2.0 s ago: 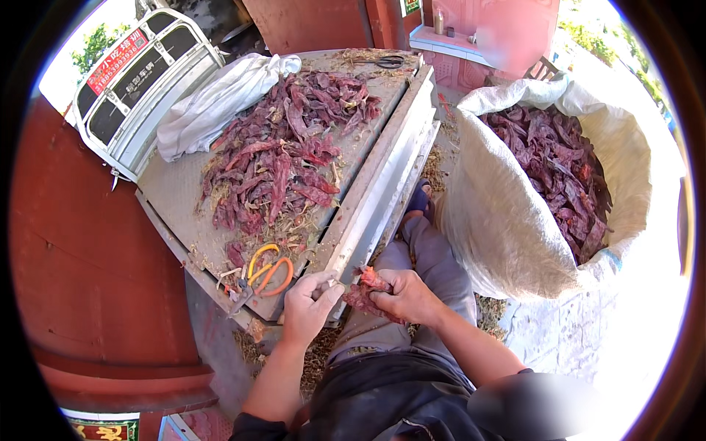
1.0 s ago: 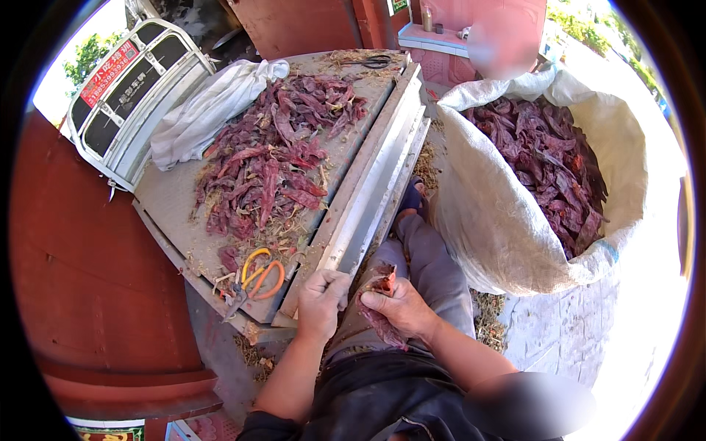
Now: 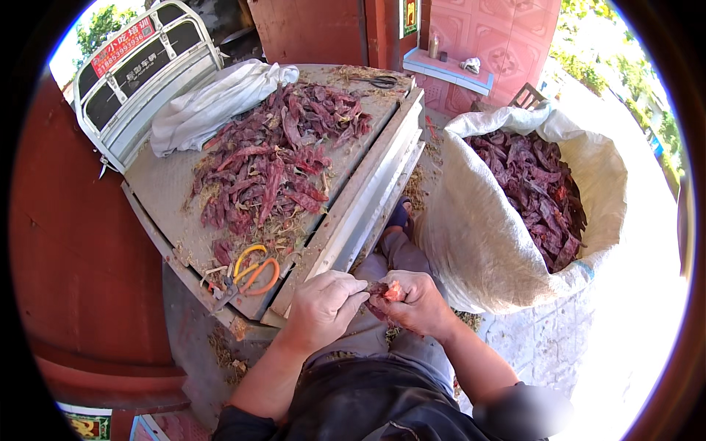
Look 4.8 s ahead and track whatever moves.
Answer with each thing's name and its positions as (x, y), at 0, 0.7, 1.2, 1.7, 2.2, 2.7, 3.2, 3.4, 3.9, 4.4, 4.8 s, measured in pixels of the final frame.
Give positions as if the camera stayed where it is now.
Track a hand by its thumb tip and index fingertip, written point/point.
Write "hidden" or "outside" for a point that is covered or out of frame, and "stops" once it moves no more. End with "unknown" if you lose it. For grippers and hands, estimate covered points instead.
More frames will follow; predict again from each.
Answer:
bunch of dried red chili peppers: (386, 295) (448, 292) hidden hidden hidden hidden hidden hidden hidden hidden hidden
small dried red chili pepper: (221, 251) (221, 251) (221, 251) (224, 253) (227, 255) (264, 268) (370, 299) (383, 299) (383, 317) hidden hidden
left hand: (362, 296)/(359, 286) (327, 297)/(326, 287) (209, 255)/(213, 236) (206, 250)/(212, 239) (221, 259)/(229, 244) (261, 276)/(260, 262) (355, 304)/(359, 297) (361, 307)/(363, 300) (369, 312)/(364, 313) (358, 306)/(358, 302) (367, 291)/(372, 286)
right hand: (374, 307)/(372, 302) (441, 284)/(438, 257) (537, 225)/(543, 201) unknown

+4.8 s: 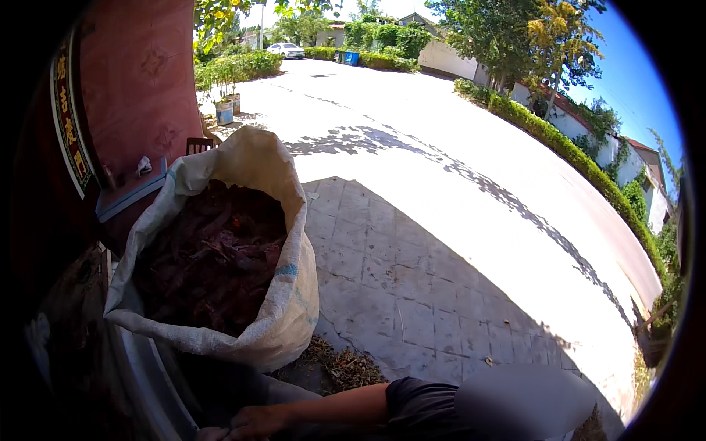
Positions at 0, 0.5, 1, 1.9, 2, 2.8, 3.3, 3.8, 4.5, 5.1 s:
short dark red chili pepper: hidden hidden hidden hidden hidden outside (198, 254) hidden hidden hidden
long dried red chili pepper: hidden hidden hidden hidden hidden hidden hidden outside (246, 413) hidden
right hand: (235, 436)/(234, 436) outside/(245, 440) (226, 413)/(233, 429) (255, 428)/(250, 429) (255, 429)/(250, 430) outside (204, 271)/(199, 247) (189, 430)/(182, 417) (239, 421)/(242, 424) (235, 421)/(228, 413)

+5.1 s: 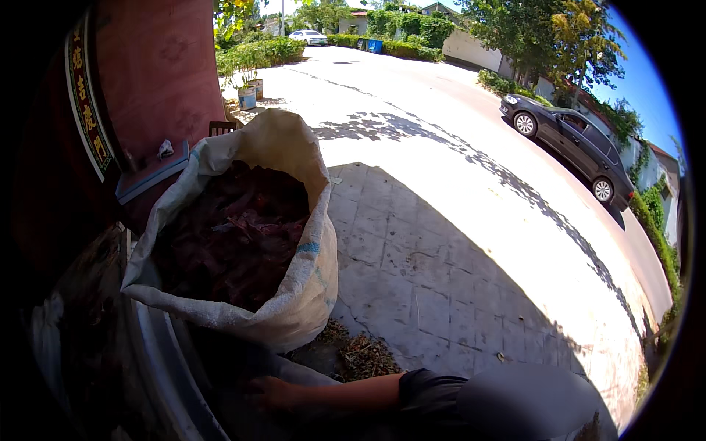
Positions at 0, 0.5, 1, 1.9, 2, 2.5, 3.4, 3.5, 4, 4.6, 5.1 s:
long dried red chili pepper: hidden hidden hidden hidden hidden (231, 404) (227, 321) (236, 219) hidden hidden hidden
left hand: (116, 430)/(112, 425) outside/(132, 438) (203, 435)/(208, 435) (224, 431)/(229, 430) (227, 430)/(230, 428) (212, 412)/(219, 417) (237, 415)/(226, 409) (242, 416)/(232, 410) (229, 354)/(233, 347) (164, 388)/(168, 374) (143, 433)/(132, 425)
right hand: (245, 400)/(238, 392) (230, 415)/(214, 404) (225, 440)/(207, 435) (244, 435)/(232, 424) (248, 436)/(233, 425) (224, 418)/(232, 424) (204, 330)/(207, 333) (211, 240)/(217, 231) (119, 422)/(120, 411) outside/(118, 437) (227, 385)/(233, 387)

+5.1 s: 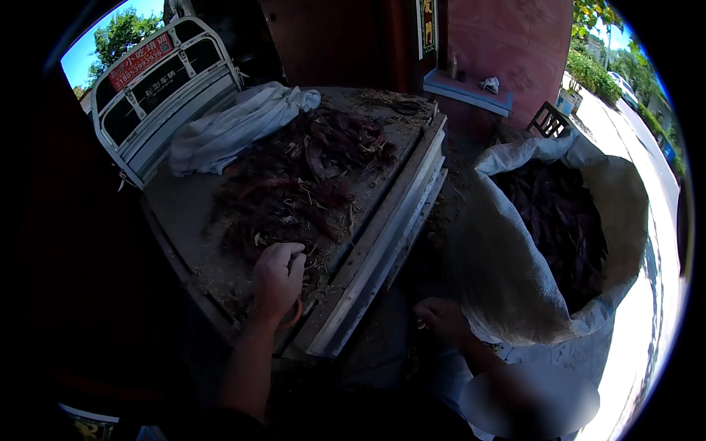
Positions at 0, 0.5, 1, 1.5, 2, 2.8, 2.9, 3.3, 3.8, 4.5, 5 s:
thin dried red chili pepper: hidden hidden hidden (236, 241) (369, 326) (379, 337) (379, 335) (387, 338) (409, 351) (436, 354) (424, 353)
left hand: (299, 259)/(297, 244) (265, 250)/(268, 239) (222, 238)/(220, 231) (233, 255)/(233, 248) (373, 363)/(383, 357) (369, 337)/(364, 336) (367, 332)/(365, 335) (372, 328)/(370, 333) (355, 314)/(358, 317) (231, 277)/(224, 267) (207, 260)/(211, 259)
right hand: (418, 309)/(416, 312) (422, 349)/(421, 351) (421, 349)/(420, 351) (422, 347)/(421, 350) (371, 320)/(363, 327) (372, 348)/(374, 345) (373, 342)/(374, 350) (383, 337)/(387, 349) (413, 325)/(408, 344) (432, 333)/(429, 336) (414, 343)/(414, 345)

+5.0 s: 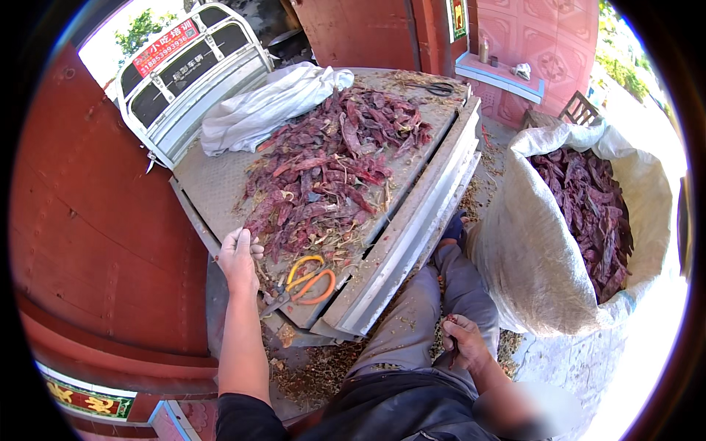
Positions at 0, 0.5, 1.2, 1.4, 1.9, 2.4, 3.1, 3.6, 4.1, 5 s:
thin dried red chili pepper: (453, 335) (426, 326) (453, 346) hidden hidden hidden hidden hidden hidden hidden
large dried red chili pepper: (249, 241) (408, 282) (438, 312) (433, 316) (417, 314) hidden hidden hidden hidden hidden
dried red chili pepper with stem: hidden hidden (400, 291) (404, 300) (388, 296) (406, 299) (412, 293) (427, 315) (430, 318) (530, 293)
left hand: (243, 231)/(247, 230) (371, 294)/(374, 292) (413, 306)/(413, 289) (417, 306)/(410, 306) (405, 297)/(398, 303) (416, 296)/(411, 304) (426, 298)/(417, 299) (427, 320)/(432, 311) (421, 315)/(426, 310) (434, 295)/(427, 297)
right hand: (445, 325)/(445, 327) (416, 288)/(408, 281) (433, 322)/(438, 322) (429, 326)/(438, 320) (412, 317)/(415, 316) (431, 314)/(435, 311) (637, 238)/(646, 220) (432, 309)/(429, 303) (426, 330)/(425, 325) (442, 341)/(452, 337)

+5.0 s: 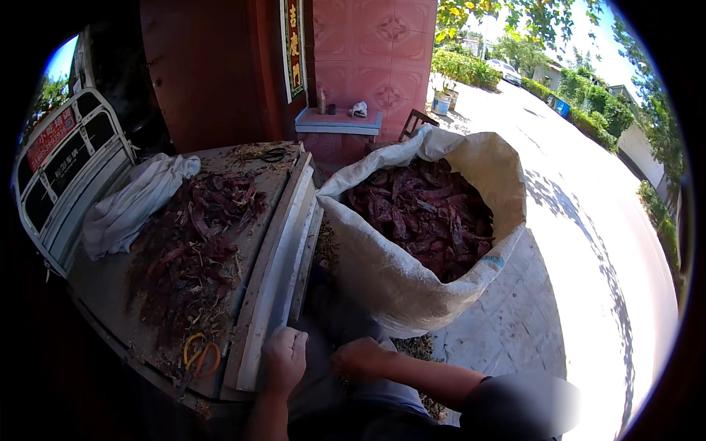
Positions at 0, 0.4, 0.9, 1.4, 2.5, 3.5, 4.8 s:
dried red chili pepper with stem: (375, 303) (416, 260) hidden hidden hidden hidden hidden
dried red chili pepper: hidden hidden (166, 334) (188, 331) (299, 352) (352, 349) hidden
dried red chili pepper: hidden hidden hidden hidden hidden (197, 342) (297, 350)
left hand: (304, 337)/(300, 341) (307, 353)/(304, 344) (170, 338)/(166, 332) (176, 331)/(172, 326) (288, 364)/(288, 353) (202, 340)/(198, 340) (275, 350)/(277, 348)
right hand: (338, 372)/(347, 366) (412, 269)/(407, 255) (401, 278)/(399, 264) (281, 359)/(279, 363) (309, 359)/(311, 355) (343, 332)/(338, 341) (292, 362)/(292, 352)

